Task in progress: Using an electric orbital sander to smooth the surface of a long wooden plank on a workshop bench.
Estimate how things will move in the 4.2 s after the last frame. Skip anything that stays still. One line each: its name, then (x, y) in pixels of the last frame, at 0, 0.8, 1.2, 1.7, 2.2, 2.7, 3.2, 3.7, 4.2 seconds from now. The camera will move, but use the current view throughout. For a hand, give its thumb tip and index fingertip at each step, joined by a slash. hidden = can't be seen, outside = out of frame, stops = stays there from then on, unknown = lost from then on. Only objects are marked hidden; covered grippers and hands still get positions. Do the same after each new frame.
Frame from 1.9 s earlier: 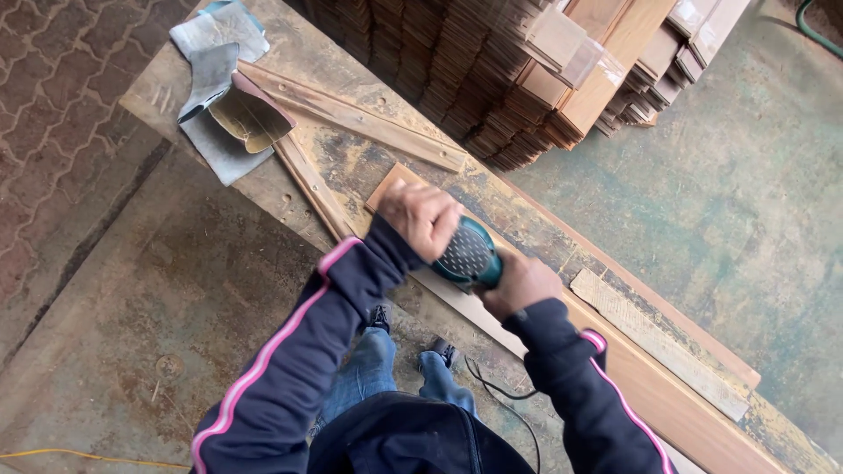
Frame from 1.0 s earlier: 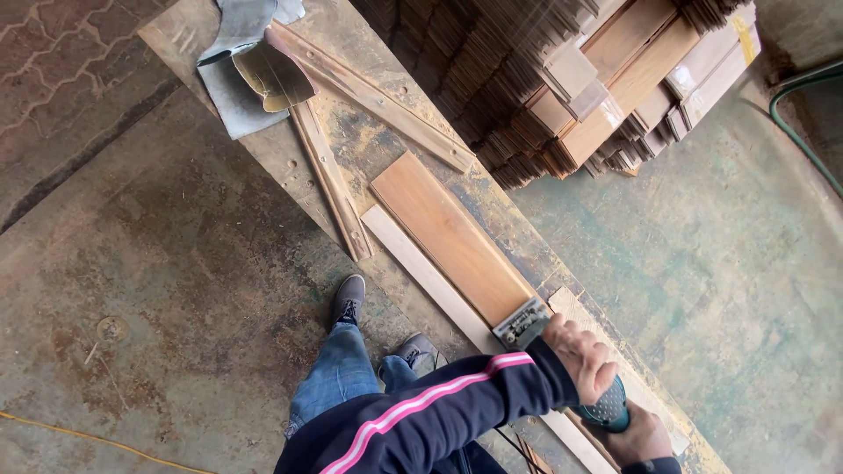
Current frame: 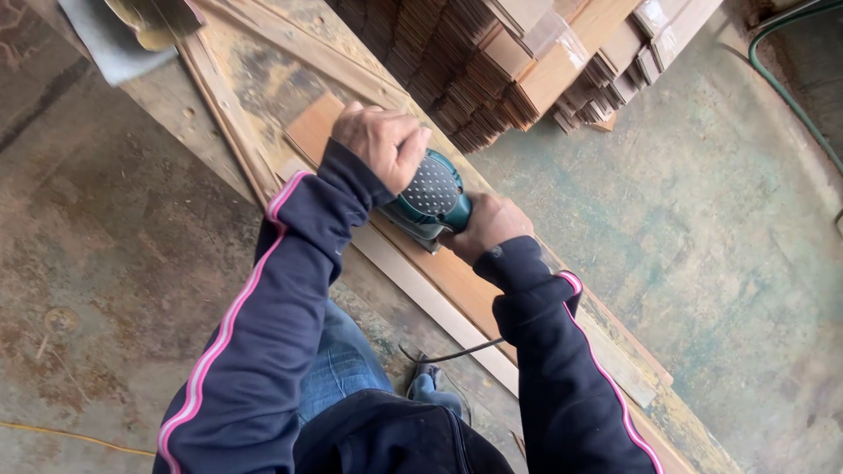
teal electric orbital sander: (421, 186) (675, 464) (597, 358) (567, 331) (713, 464) outside (687, 417) outside outside
left hand: (426, 130)/(416, 143) (712, 462)/(686, 454) (622, 337)/(604, 334) (594, 293)/(571, 294) (749, 446)/(724, 441) outside (719, 398)/(694, 400) outside outside
right hand: (443, 238)/(460, 216) outside/(681, 471) (595, 384)/(607, 365) (584, 368)/(588, 349) outside/(712, 465) outside (691, 445)/(695, 422) outside outside

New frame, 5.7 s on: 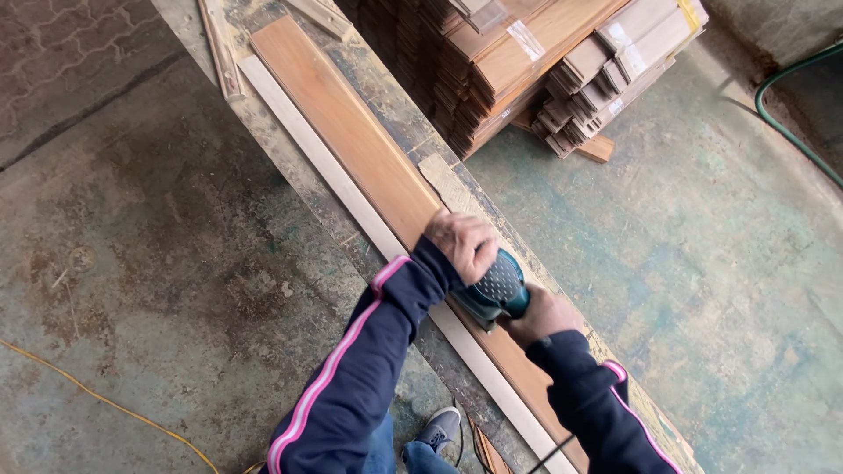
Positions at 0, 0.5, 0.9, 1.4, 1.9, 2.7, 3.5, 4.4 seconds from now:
teal electric orbital sander: (489, 279) (457, 221) (609, 389) outside outside (623, 411) (410, 230) outside
left hand: (495, 239)/(488, 244) (466, 162)/(451, 178) (626, 336)/(606, 345) outside outside (645, 381)/(623, 379) unknown
right hand: (499, 318)/(516, 299) (474, 270)/(489, 253) (614, 431)/(632, 410) outside outside (628, 454)/(647, 433) (453, 284)/(463, 267) outside

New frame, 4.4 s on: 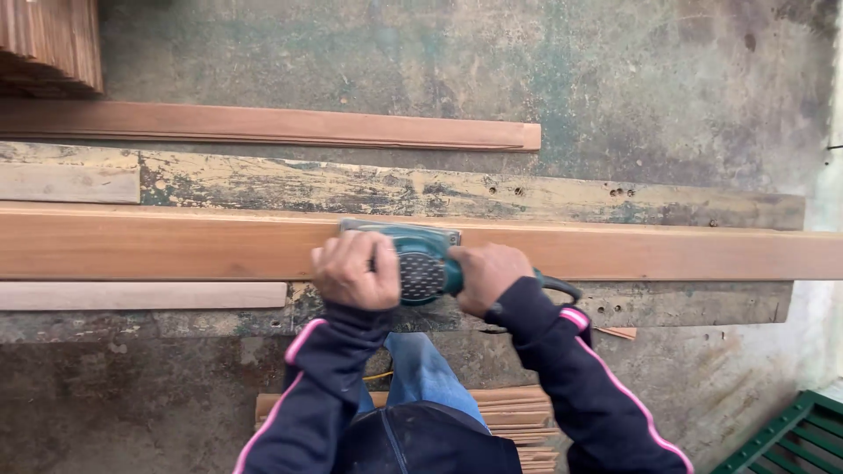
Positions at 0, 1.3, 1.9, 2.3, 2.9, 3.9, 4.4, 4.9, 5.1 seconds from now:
teal electric orbital sander: (408, 266) (290, 247) (336, 261) (598, 265) (629, 248) (679, 268) (553, 262) (253, 277) (110, 276)
left hand: (385, 239)/(383, 248) (245, 222)/(246, 228) (294, 228)/(302, 236) (600, 237)/(588, 244) (635, 228)/(620, 236) (695, 249)/(672, 261) (552, 248)/(535, 257) (195, 256)/(196, 267) (30, 248)/(48, 256)
right hand: (462, 287)/(455, 266) (353, 266)/(355, 242) (396, 278)/(392, 255) (614, 290)/(619, 266) (643, 274)/(654, 251) (679, 287)/(677, 254) (574, 275)/(578, 248) (308, 283)/(307, 250) (190, 283)/(191, 255)

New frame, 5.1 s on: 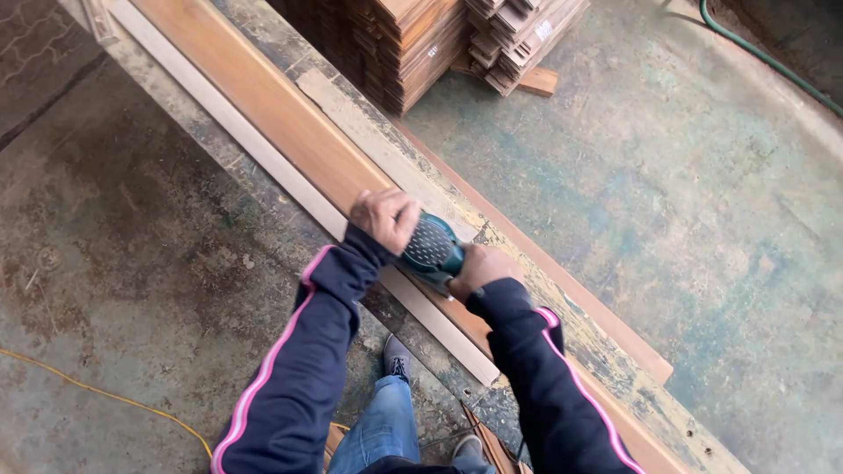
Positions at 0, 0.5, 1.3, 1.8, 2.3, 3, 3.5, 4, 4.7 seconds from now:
teal electric orbital sander: (421, 246) (486, 296) outside outside (611, 390) (437, 233) (305, 121) outside (263, 77)
left hand: (415, 206)/(412, 214) (487, 256)/(479, 262) outside outside (625, 364)/(606, 363) (425, 183)/(421, 193) (278, 56)/(274, 73) outside (238, 7)/(232, 17)
right hand: (452, 285)/(459, 265) (516, 337)/(520, 318) outside outside (625, 425)/(649, 410) (454, 274)/(475, 260) (326, 155)/(351, 142) (170, 7)/(191, 3) (273, 131)/(305, 135)

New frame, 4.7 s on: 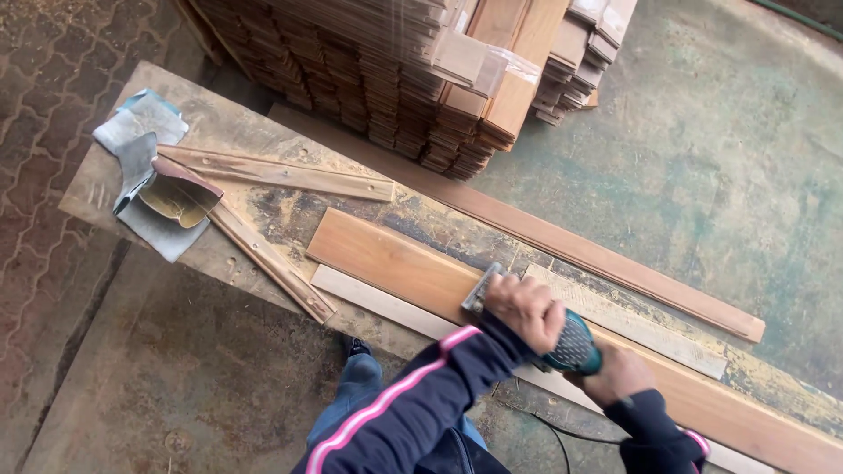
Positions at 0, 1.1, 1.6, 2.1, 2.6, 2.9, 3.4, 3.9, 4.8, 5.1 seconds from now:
teal electric orbital sander: (558, 337) (446, 282) (680, 393) (702, 401) (584, 338) (659, 377) (639, 387) (429, 279) (645, 366) (788, 424)
left hand: (556, 302)/(540, 307) (433, 245)/(432, 252) (704, 370)/(680, 369) (727, 375)/(704, 377) (598, 305)/(588, 312) (674, 346)/(657, 355) (651, 362)/(633, 371) (417, 238)/(407, 257) (655, 328)/(634, 341) (818, 394)/(793, 400)
right hand: (562, 372)/(583, 358) (485, 321)/(479, 297) (678, 427)/(698, 418) (705, 433)/(725, 423) (607, 372)/(617, 349) (667, 409)/(681, 390) (663, 425)/(667, 395) (467, 310)/(471, 287) (672, 401)/(663, 374) (780, 455)/(789, 436)

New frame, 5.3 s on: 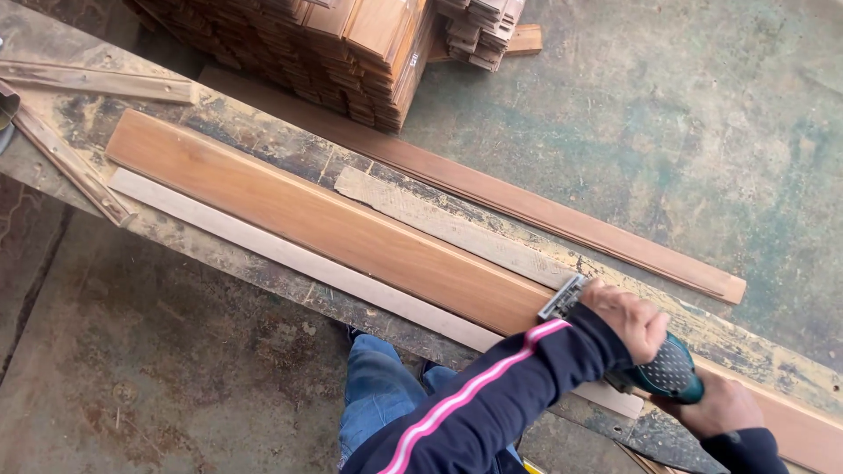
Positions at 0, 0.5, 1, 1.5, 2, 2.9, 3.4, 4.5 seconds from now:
teal electric orbital sander: (648, 355) (591, 358) (381, 274) (174, 163) (266, 211) (762, 421) (690, 387) outside
left hand: (657, 317)/(641, 327) (591, 327)/(575, 334) (347, 230)/(342, 243) (143, 112)/(155, 133) unknown
right hand: (652, 398)/(681, 388) (615, 405)/(630, 380) (416, 310)/(436, 287) (218, 199)/(234, 176) (299, 249)/(313, 234) (757, 453)/(767, 432) (706, 424)/(704, 403) outside

